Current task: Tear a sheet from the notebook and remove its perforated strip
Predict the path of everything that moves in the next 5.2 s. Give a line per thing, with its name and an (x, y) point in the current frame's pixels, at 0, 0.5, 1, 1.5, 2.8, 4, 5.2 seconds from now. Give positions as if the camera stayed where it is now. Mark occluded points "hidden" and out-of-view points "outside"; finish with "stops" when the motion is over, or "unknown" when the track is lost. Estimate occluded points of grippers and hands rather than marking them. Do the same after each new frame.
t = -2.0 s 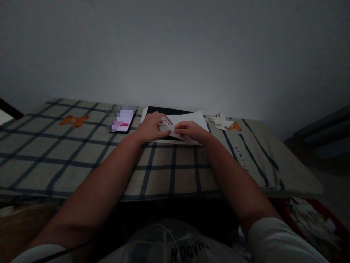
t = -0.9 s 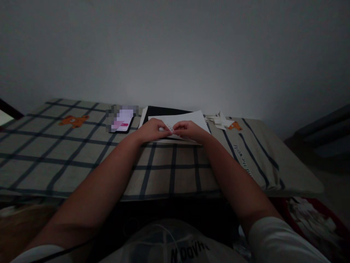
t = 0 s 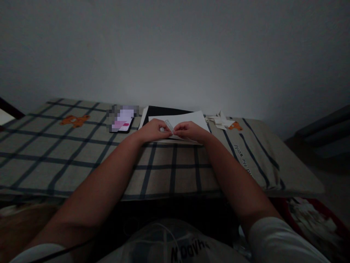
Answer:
perforated paper strip: (170, 127) (169, 125) (167, 126) (168, 125) (168, 120) (168, 123) (163, 125)

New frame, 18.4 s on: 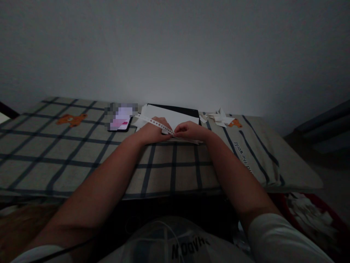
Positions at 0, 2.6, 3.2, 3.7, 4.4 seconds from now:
perforated paper strip: (156, 123) (160, 122) (165, 122) (171, 125) (168, 123)

